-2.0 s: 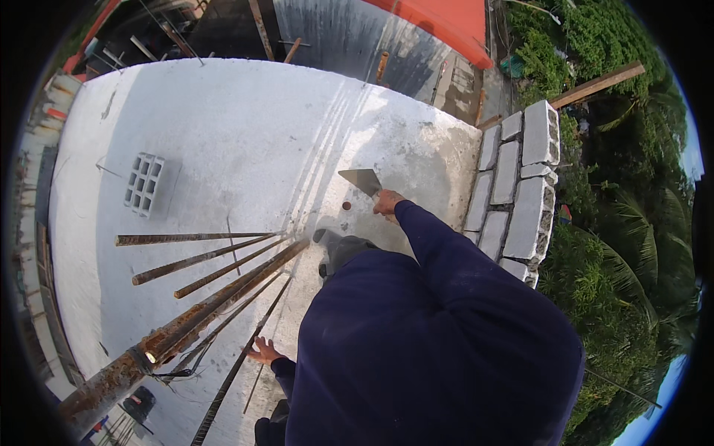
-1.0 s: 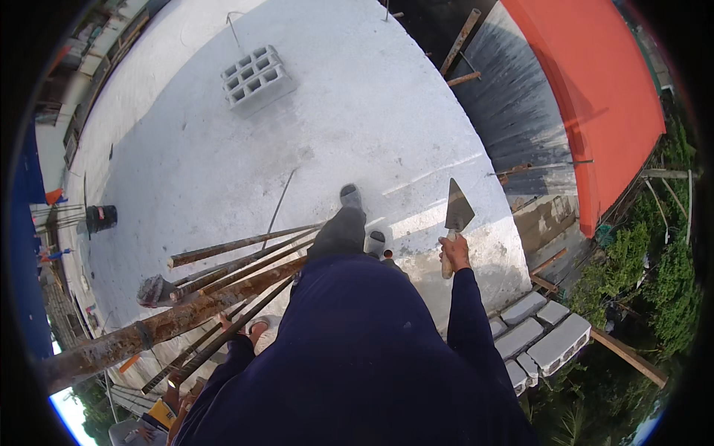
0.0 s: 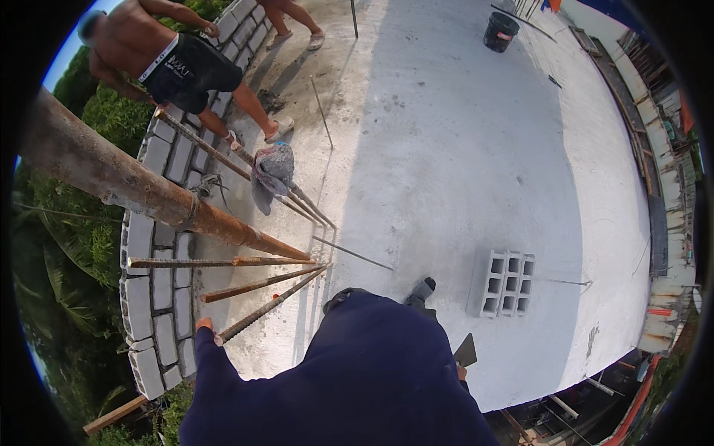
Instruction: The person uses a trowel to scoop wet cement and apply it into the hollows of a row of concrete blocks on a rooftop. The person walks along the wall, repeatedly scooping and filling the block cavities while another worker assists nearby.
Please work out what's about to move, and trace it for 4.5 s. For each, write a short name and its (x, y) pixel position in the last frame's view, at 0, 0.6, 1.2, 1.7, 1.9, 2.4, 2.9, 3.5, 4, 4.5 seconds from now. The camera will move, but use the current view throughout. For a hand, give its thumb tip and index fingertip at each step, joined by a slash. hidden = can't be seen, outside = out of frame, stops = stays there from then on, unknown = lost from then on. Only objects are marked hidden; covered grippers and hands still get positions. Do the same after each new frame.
pointed steel trowel with wooden handle: (465, 356) (491, 203) (470, 114) (408, 53) (379, 41) (338, 38) (327, 57) (284, 113) (282, 98) (294, 96)
left hand: (214, 315)/(214, 319) (365, 257)/(362, 258) (329, 141)/(328, 142) (337, 93)/(333, 96) (335, 72)/(332, 75) (311, 43)/(309, 46) (334, 62)/(327, 70) (326, 67)/(321, 71) (324, 64)/(320, 67) (315, 61)/(311, 65)
right hand: (446, 363)/(450, 362) (486, 219)/(488, 221) (466, 133)/(470, 133) (417, 65)/(419, 64) (391, 46)/(393, 47) (350, 40)/(351, 43) (338, 53)/(339, 57) (293, 108)/(294, 113) (295, 94)/(292, 93) (303, 92)/(303, 93)

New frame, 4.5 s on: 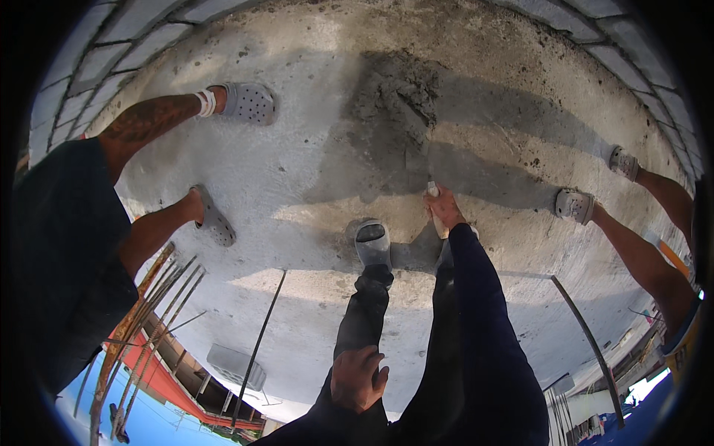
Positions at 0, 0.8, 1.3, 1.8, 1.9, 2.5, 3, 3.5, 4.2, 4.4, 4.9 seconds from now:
pointed steel trowel with wooden handle: (427, 167) (535, 197) hidden hidden hidden (25, 226) (33, 199) (60, 207) (57, 169) (61, 181) (77, 139)
left hand: (386, 370)/(382, 358) (339, 348)/(335, 335) (266, 298)/(272, 297) (229, 232)/(243, 228) (214, 245)/(225, 242) (79, 300)/(83, 295) (64, 253)/(67, 250) (68, 249)/(71, 247) (67, 257)/(73, 257) (71, 257)/(76, 258) (71, 236)/(76, 235)
right hand: (426, 199)/(428, 195) (563, 326)/(562, 299) unknown

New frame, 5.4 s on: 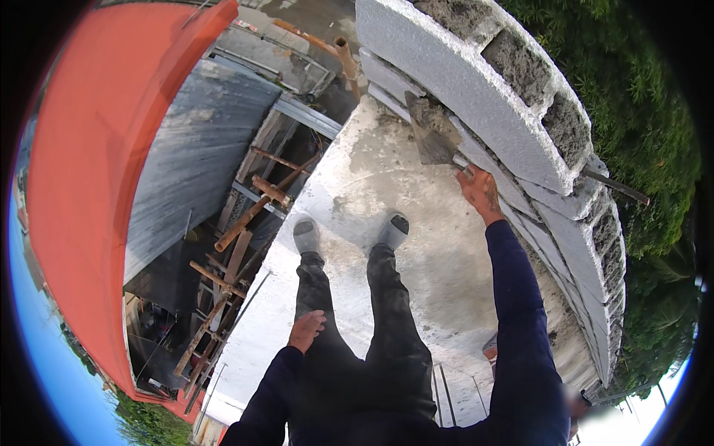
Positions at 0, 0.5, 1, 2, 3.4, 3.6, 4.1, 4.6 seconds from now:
pointed steel trowel with wooden handle: (441, 148) (423, 201) (440, 195) (464, 156) (438, 163) (444, 189) (441, 145) (460, 153)
right hand: (457, 172)/(469, 168) (442, 228)/(453, 226) (460, 215)/(470, 227) (483, 184)/(492, 180) (452, 193)/(463, 193) (456, 212)/(466, 209) (457, 158)/(470, 155) (483, 173)/(492, 179)

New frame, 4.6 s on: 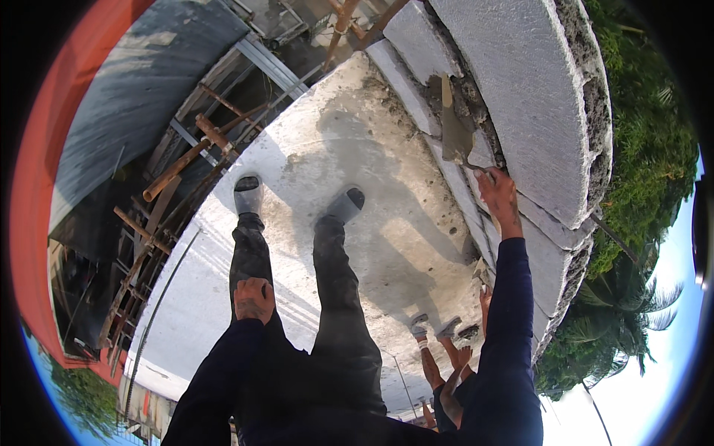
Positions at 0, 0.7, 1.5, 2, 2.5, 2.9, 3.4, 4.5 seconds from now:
pointed steel trowel with wooden handle: (459, 145) (480, 174) (451, 222) (463, 168) (487, 199) (443, 205) (346, 110) (384, 126)
left hand: (268, 287)/(265, 285) (266, 287)/(264, 286) (258, 280)/(256, 279) (261, 281)/(258, 279) (266, 280)/(261, 279) (263, 281)/(259, 281) (242, 278)/(240, 273) (249, 280)/(248, 274)
right hand: (479, 174)/(482, 181) (488, 213)/(495, 210) (462, 252)/(460, 258) (481, 200)/(486, 199) (497, 233)/(503, 229) (453, 230)/(461, 228) (352, 130)/(349, 137) (392, 144)/(398, 145)

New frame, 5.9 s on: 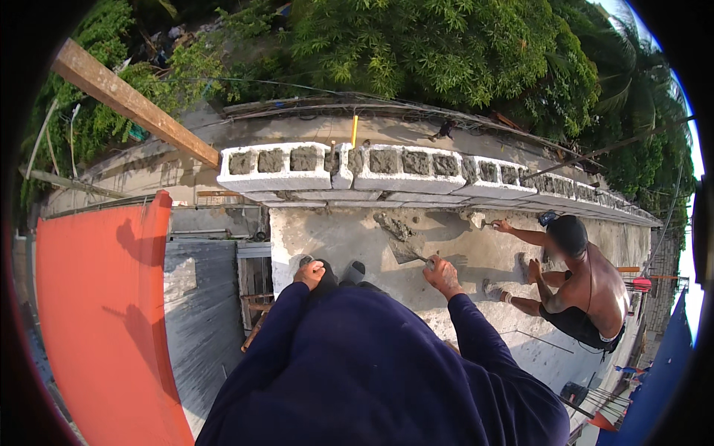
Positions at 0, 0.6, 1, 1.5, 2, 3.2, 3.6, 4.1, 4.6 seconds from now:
pointed steel trowel with wooden handle: (409, 251) (411, 165) (404, 157) (412, 155) (404, 154) (428, 173) (425, 182) (424, 170) (421, 161)
left hand: (320, 268)/(319, 265) (282, 262)/(279, 261) (301, 268)/(299, 267) (334, 270)/(331, 269) (319, 264)/(318, 263) (299, 259)/(297, 261) (303, 251)/(300, 250) (317, 259)/(314, 260) (292, 241)/(291, 242)
right hand: (426, 267)/(431, 258) (420, 175)/(419, 171) (424, 177)/(427, 174) (433, 174)/(431, 166) (427, 173)/(424, 164) (427, 221)/(429, 215) (421, 215)/(429, 209) (430, 207)/(436, 194) (436, 189)/(437, 182)

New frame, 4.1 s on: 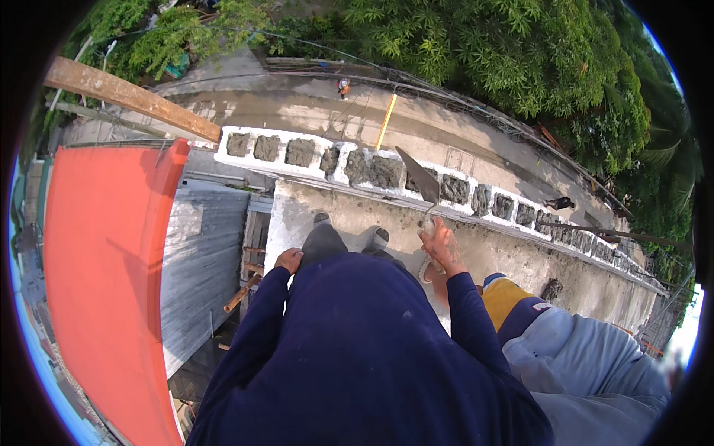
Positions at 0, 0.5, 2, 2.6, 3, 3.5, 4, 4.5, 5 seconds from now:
pointed steel trowel with wooden handle: (428, 191) (429, 179) (459, 182) (484, 144) (477, 198) (445, 201) (448, 212) (397, 216) (386, 204)
left hand: (300, 251)/(299, 250) (282, 226)/(282, 226) (294, 253)/(295, 254) (287, 266)/(287, 264) (286, 212)/(287, 213) (277, 226)/(276, 226) (291, 213)/(291, 214) (281, 222)/(282, 224) (266, 226)/(266, 226)
right hand: (423, 234)/(435, 220) (435, 217)/(440, 207) (477, 183)/(485, 187) (479, 173)/(486, 171) (469, 227)/(475, 225) (446, 232)/(446, 236) (449, 242)/(452, 243) (399, 241)/(401, 250) (397, 229)/(400, 240)

